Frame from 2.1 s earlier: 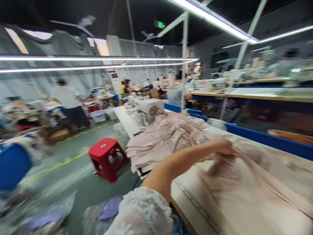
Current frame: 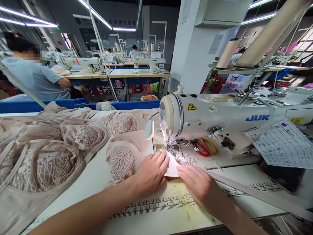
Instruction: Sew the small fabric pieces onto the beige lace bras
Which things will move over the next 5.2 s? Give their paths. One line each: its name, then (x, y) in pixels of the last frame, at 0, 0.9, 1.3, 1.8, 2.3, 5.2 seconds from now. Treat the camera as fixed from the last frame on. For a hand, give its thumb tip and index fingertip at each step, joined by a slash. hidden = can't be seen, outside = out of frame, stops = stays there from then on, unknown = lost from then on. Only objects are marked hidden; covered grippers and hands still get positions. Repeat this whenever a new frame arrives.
beige lace bra panel: (128, 160) (130, 157) (130, 155) (128, 150) (128, 146) (134, 120)
long beige elastic strip: (245, 189) (243, 185) (246, 186) (242, 183) (238, 181) (215, 178)
left hand: (165, 174)/(169, 159) (164, 169)/(170, 155) (163, 165)/(169, 154) (167, 161)/(167, 162) (165, 155)/(164, 157) (135, 157)/(132, 153)
right hand: (189, 175)/(177, 174) (188, 173)/(176, 175) (183, 169)/(174, 169) (178, 166)/(171, 161) (179, 166)/(171, 161) (172, 177)/(166, 181)

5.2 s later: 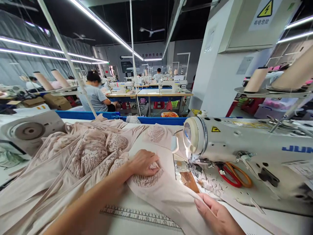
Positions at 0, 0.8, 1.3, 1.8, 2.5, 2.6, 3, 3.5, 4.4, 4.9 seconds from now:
beige lace bra panel: (154, 180) (147, 173) (147, 174) (146, 172) (147, 171) (147, 171) (147, 171) (149, 170) (147, 161) (146, 159)
long beige elastic strip: (247, 212) (247, 212) (288, 234) (286, 234) outside (284, 234) outside outside outside outside
left hand: (156, 169)/(154, 165) (180, 171)/(179, 174) (190, 210)/(188, 179) (191, 211)/(187, 180) (187, 195)/(187, 181) (187, 195)/(186, 182) (188, 191)/(187, 178) (186, 195)/(188, 197) (182, 175)/(184, 177) (181, 173)/(184, 176)
right hand: (195, 197)/(187, 201) (206, 204)/(198, 204) (214, 205)/(202, 206) (211, 204)/(198, 201) (213, 205)/(197, 198) (212, 205)/(197, 197) (205, 197)/(192, 194) (201, 196)/(193, 193) (198, 189)/(189, 180) (199, 189)/(189, 183)

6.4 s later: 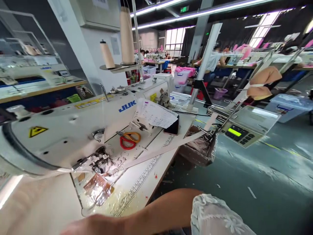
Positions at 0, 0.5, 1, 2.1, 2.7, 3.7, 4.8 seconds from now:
beige lace bra panel: (1, 194) (3, 176) stops
long beige elastic strip: (164, 149) (164, 149) (164, 149) (164, 150) (161, 152) (160, 152) (155, 155)

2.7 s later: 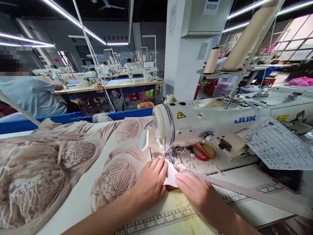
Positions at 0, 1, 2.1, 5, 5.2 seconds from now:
beige lace bra panel: (122, 176) (119, 172) (118, 163) (119, 136) (119, 136)
left hand: (165, 183)/(168, 164) (167, 176)/(168, 175) (160, 160)/(162, 160) unknown
right hand: (186, 183)/(175, 184) (179, 176)/(171, 174) (178, 176)/(170, 172) unknown

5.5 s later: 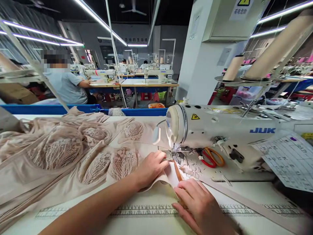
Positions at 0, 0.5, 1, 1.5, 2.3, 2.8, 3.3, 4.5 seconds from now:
beige lace bra panel: (128, 162) (130, 163) (132, 161) (132, 159) (133, 158) (135, 153) (133, 150) (133, 126)
long beige elastic strip: (245, 202) (248, 204) (247, 202) (242, 197) (243, 197) (244, 198) (241, 196) hidden
left hand: (166, 167)/(166, 168) (169, 195)/(168, 172) (170, 178)/(169, 165) (169, 176)/(171, 165) (169, 178)/(170, 180) (167, 164)/(169, 167) (165, 162)/(168, 165) (129, 157)/(128, 159)
right hand: (177, 195)/(175, 196) (196, 192)/(181, 189) (194, 190)/(179, 184) (194, 190)/(178, 182) (184, 182)/(174, 177) (179, 175)/(172, 168) (181, 175)/(172, 169) unknown

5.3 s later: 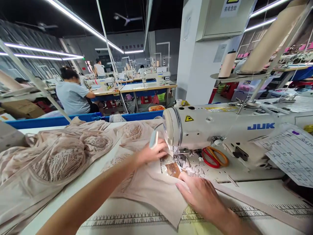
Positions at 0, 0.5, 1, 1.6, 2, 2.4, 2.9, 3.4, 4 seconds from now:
beige lace bra panel: (134, 175) (130, 166) (126, 175) (130, 173) (130, 172) (131, 171) (130, 167) (130, 162) (131, 158)
long beige elastic strip: (247, 199) (247, 199) (250, 201) (253, 203) (246, 199) (249, 200) (254, 202) (250, 199) (245, 197)
left hand: (163, 151)/(165, 149) (164, 156)/(170, 156) (165, 200)/(168, 185) (172, 188)/(176, 170) (171, 185)/(176, 168) (171, 183)/(177, 167) (172, 177)/(177, 173) (169, 168)/(170, 169) (170, 163)/(171, 164)
right hand: (181, 181)/(184, 187) (166, 205)/(164, 209) (189, 192)/(182, 198) (198, 191)/(183, 188) (197, 188)/(182, 186) (196, 187)/(181, 185) (187, 181)/(177, 176) (186, 179)/(176, 172) (186, 179)/(176, 172)

